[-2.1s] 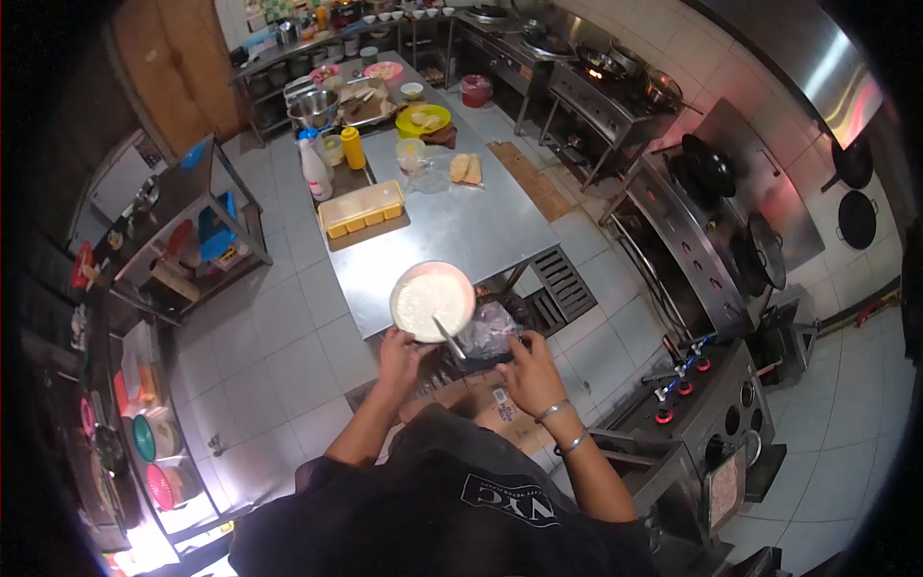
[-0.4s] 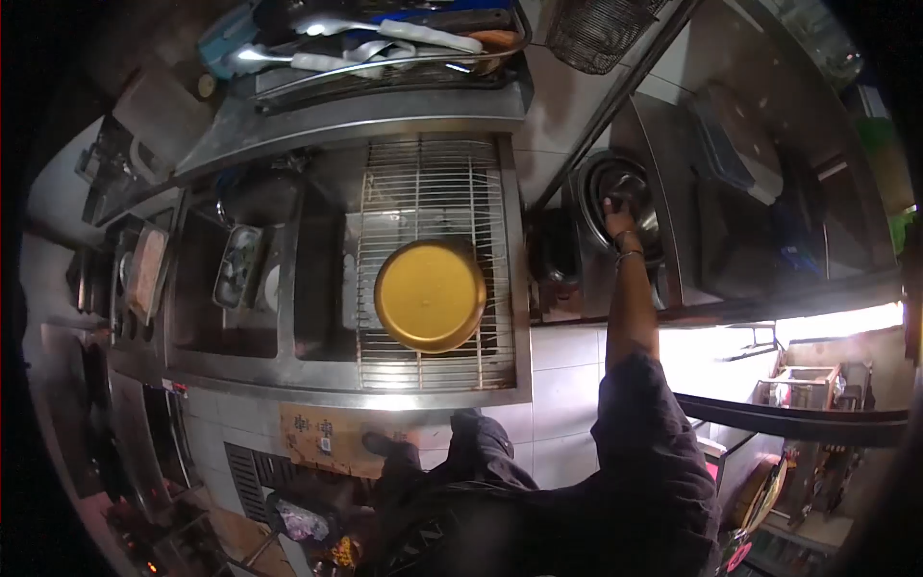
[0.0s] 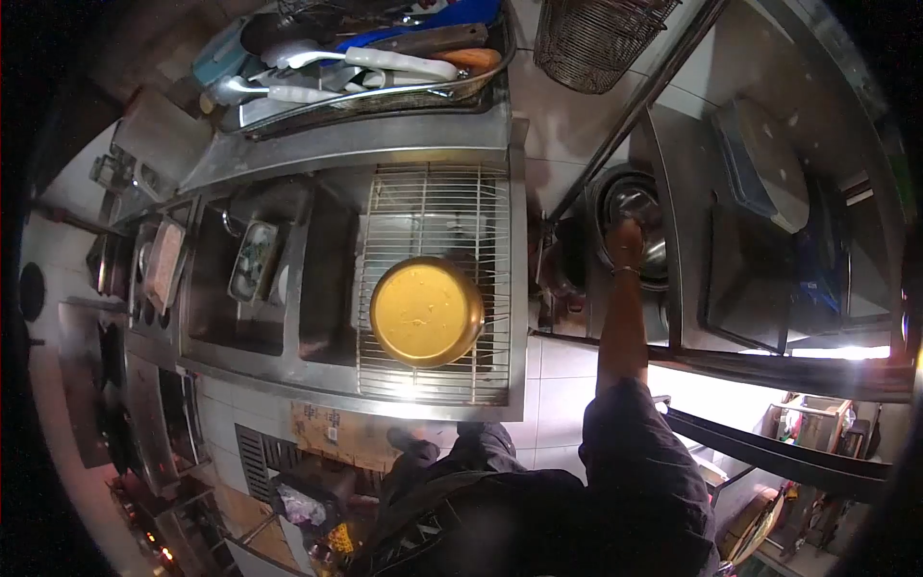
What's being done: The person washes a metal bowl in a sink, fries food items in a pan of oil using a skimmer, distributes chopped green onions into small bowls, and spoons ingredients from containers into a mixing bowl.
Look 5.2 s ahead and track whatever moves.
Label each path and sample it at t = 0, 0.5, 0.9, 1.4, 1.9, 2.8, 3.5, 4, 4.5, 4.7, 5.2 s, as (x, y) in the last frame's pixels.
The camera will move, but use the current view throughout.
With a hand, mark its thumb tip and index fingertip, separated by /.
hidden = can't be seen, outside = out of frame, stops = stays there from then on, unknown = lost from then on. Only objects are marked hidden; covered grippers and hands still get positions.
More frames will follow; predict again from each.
small steel bowl: (637, 228) (631, 222) (574, 259) (638, 436) (678, 437) hidden hidden hidden hidden hidden hidden
large steel mixing bowl: hidden hidden (636, 229) (630, 224) (628, 222) (622, 200) (388, 249) (220, 326) (221, 343) (221, 327) (251, 273)
metal faucet: hidden hidden hidden hidden hidden hidden (265, 196) (265, 196) (265, 196) (265, 196) (231, 209)
left hand: (369, 491)/(373, 491) (368, 503)/(371, 500) (441, 372)/(450, 356) (615, 220)/(605, 214) (610, 204)/(605, 198) (588, 187)/(580, 176) (346, 289)/(347, 272) (223, 356)/(226, 340) (221, 374)/(225, 364) (218, 362)/(223, 354) (238, 314)/(240, 304)
right hand: (604, 227)/(621, 224) (614, 241)/(617, 228) (560, 306)/(562, 302) (610, 474)/(614, 466) (650, 463)/(654, 460) (669, 341)/(674, 340) (655, 334)/(663, 340) (334, 450)/(341, 446) (314, 169)/(336, 161) (309, 162)/(331, 155) (213, 216)/(220, 200)

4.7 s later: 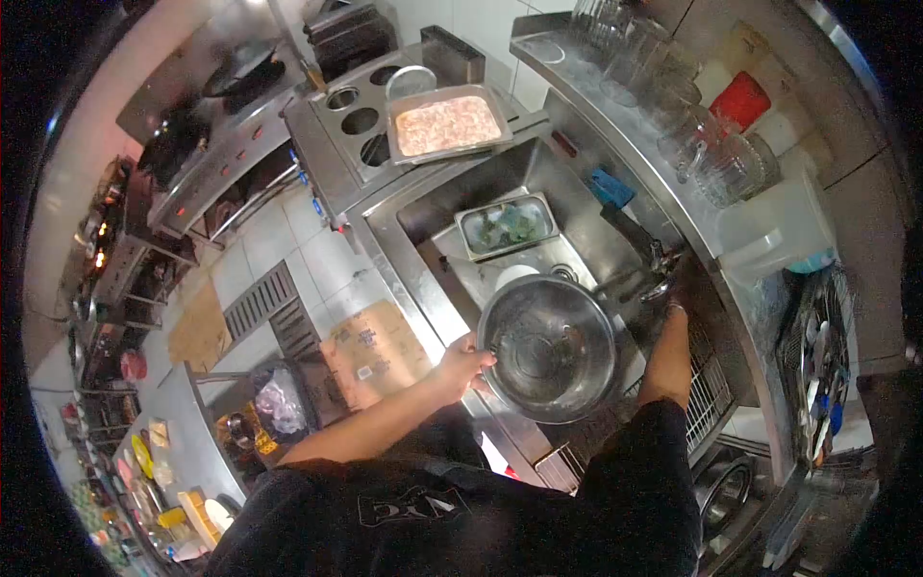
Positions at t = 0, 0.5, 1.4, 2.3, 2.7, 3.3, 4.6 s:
large steel mixing bowl: (547, 348) (601, 327) (602, 286) (558, 284) (492, 241) (364, 213) (162, 420)
metal faucet: (652, 281) (665, 282) (646, 267) (646, 267) (633, 238) hidden hidden
left hand: (491, 358)/(494, 346) (538, 326)/(543, 315) (552, 287)/(559, 275) (506, 302)/(509, 287) (459, 276)/(464, 271) (363, 245)/(361, 239) (172, 398)/(174, 402)
right hand: (669, 267)/(680, 281) (672, 287)/(680, 277) (577, 317)/(573, 312) (663, 300)/(666, 289) (652, 229)/(636, 222) (515, 248)/(524, 218) (166, 228)/(168, 222)

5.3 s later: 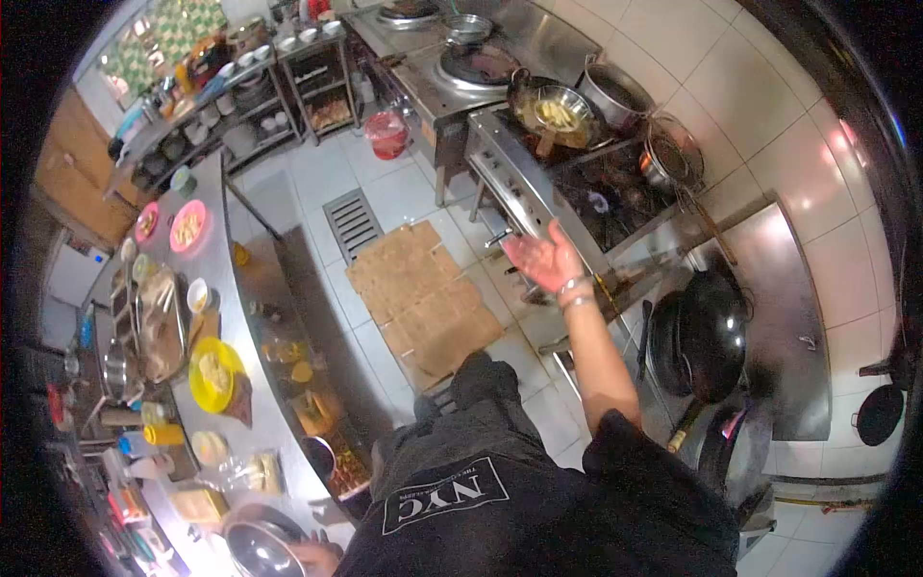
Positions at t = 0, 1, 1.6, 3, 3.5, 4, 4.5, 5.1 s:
wire skimmer with wooden handle: (554, 118) (558, 109) (621, 110) (675, 156) stops
batch of fries: (555, 113) (561, 83) (619, 79) (678, 128) (669, 139) stops
left hand: (286, 525)/(280, 525) (383, 275)/(378, 275) (387, 262)/(383, 257) (467, 222)/(458, 228) (417, 272)/(410, 280) (383, 272)/(382, 287) (369, 305)/(365, 314) (340, 343)/(346, 353)
right hand: (556, 220)/(521, 236) (574, 135)/(566, 141) (643, 149)/(632, 150) (672, 166)/(665, 169) (665, 173)/(651, 176) (587, 119)/(589, 117) (479, 163)/(475, 164) (498, 158)/(485, 157)

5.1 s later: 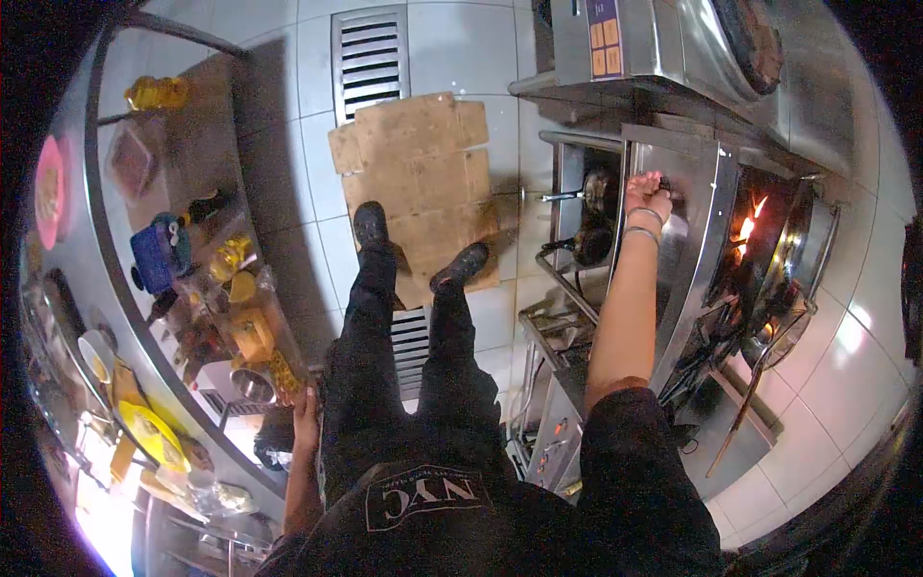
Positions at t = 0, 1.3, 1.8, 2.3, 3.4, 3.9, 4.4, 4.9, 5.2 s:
pink plate: (50, 192) (50, 192) (50, 192) hidden (705, 330) (732, 346) (738, 361) (728, 359) (721, 347)
dumpling: hidden hidden hidden hidden (818, 446) (765, 285) (819, 366) (819, 366) hidden
dumpling: hidden hidden hidden hidden hidden hidden (808, 453) (805, 458) (827, 362)
dumpling: hidden hidden hidden hidden (689, 377) (718, 389) (724, 401) (715, 398) (706, 391)
left hand: (312, 394)/(315, 387) (317, 392)/(319, 388) (104, 326)/(117, 299) (51, 238)/(44, 229) (657, 412)/(670, 359) (691, 422)/(708, 375) (705, 424)/(723, 381) (692, 429)/(698, 379) (682, 423)/(689, 371)
right hand: (668, 188)/(658, 174) (666, 188)/(657, 171) (498, 386)/(505, 353) (409, 366)/(422, 329) (812, 430)/(819, 415) (776, 285)/(777, 288) (760, 391)/(775, 363) (772, 385)/(782, 360) (803, 329)/(809, 318)

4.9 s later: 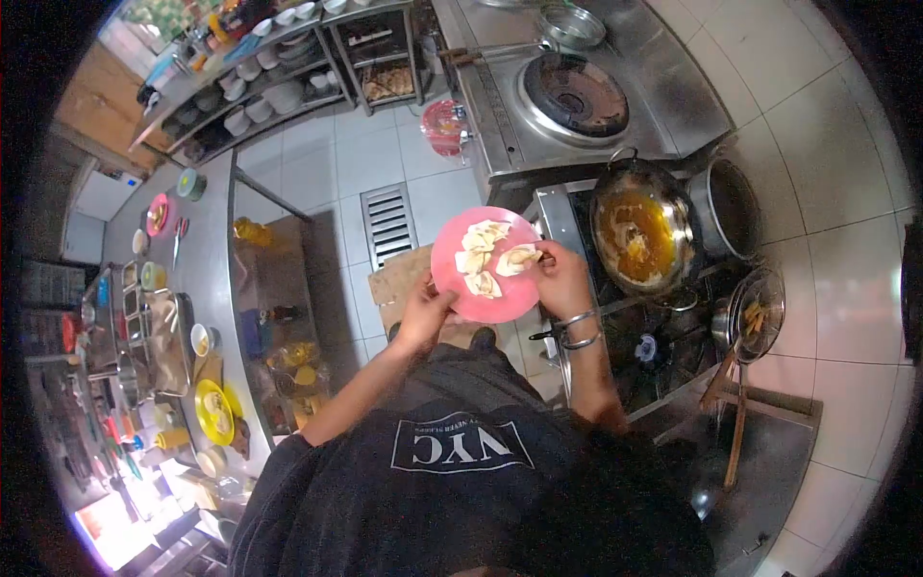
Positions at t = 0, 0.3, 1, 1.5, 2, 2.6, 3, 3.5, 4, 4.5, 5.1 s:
pink plate: (487, 265) (485, 264) (477, 256) (484, 263) (490, 273) (486, 277) (482, 271) (484, 271) (487, 277) (477, 274) (460, 270)
dumpling: (516, 260) (632, 237) (642, 233) hidden hidden hidden hidden hidden hidden hidden hidden
dumpling: (483, 284) (479, 285) (476, 277) (598, 259) hidden hidden hidden hidden hidden hidden hidden
dumpling: hidden hidden hidden hidden (476, 254) (483, 252) (488, 251) (494, 250) (658, 250) (674, 252) (503, 280)
dumpling: (470, 261) (466, 261) (455, 261) (466, 264) (470, 274) (464, 274) (459, 275) (466, 272) (469, 277) (459, 276) (442, 275)
left hand: (455, 292)/(450, 269) (451, 292)/(445, 268) (458, 299)/(442, 274) (463, 299)/(450, 274) (462, 309)/(449, 281) (464, 315)/(449, 288) (459, 308)/(446, 285) (454, 310)/(443, 279) (458, 313)/(448, 285) (450, 315)/(439, 284) (442, 311)/(439, 284)
right hand: (530, 264)/(532, 249) (638, 246)/(644, 236) (481, 284)/(492, 276) (612, 266)/(616, 255) (629, 237)/(632, 232) (473, 268)/(478, 253) (468, 258)/(471, 251) (522, 246)/(524, 239) (670, 244)/(671, 242) (689, 242)/(687, 246) (525, 260)/(513, 259)

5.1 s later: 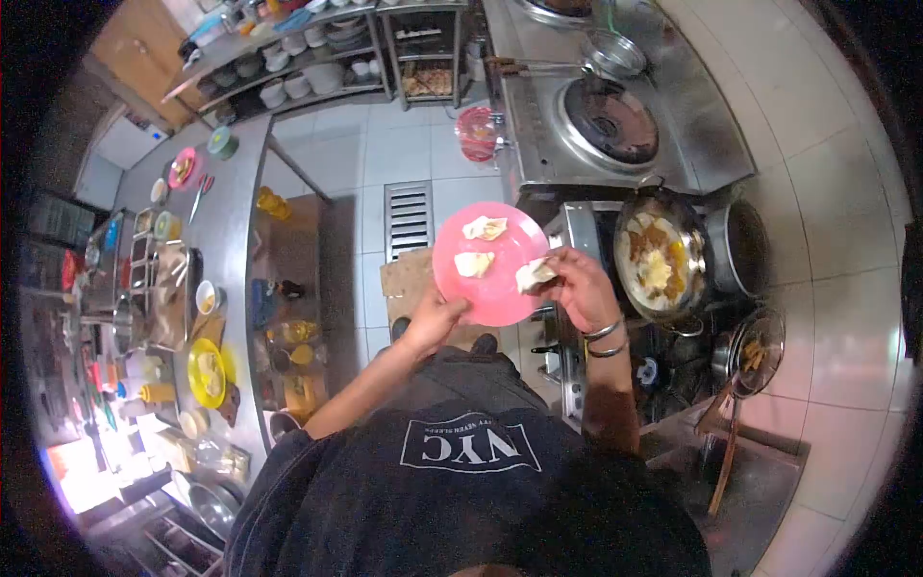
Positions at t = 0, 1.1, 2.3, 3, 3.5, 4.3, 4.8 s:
pink plate: (490, 263) (484, 268) (517, 276) (508, 274) (513, 276) (514, 276) (522, 284)
dumpling: (535, 274) (502, 274) (689, 277) hidden hidden hidden hidden
dumpling: (473, 264) (465, 266) (498, 274) (494, 270) (495, 275) (592, 269) hidden
left hand: (468, 298)/(469, 273) (459, 304)/(455, 271) (485, 308)/(482, 274) (480, 309)/(484, 281) (480, 311)/(478, 269) (481, 305)/(481, 277) (487, 315)/(490, 287)
right hand: (558, 258)/(547, 256) (517, 280)/(516, 274) (693, 277)/(694, 272) (531, 279)/(530, 253) (504, 291)/(512, 271) (595, 275)/(600, 263) (629, 255)/(637, 245)

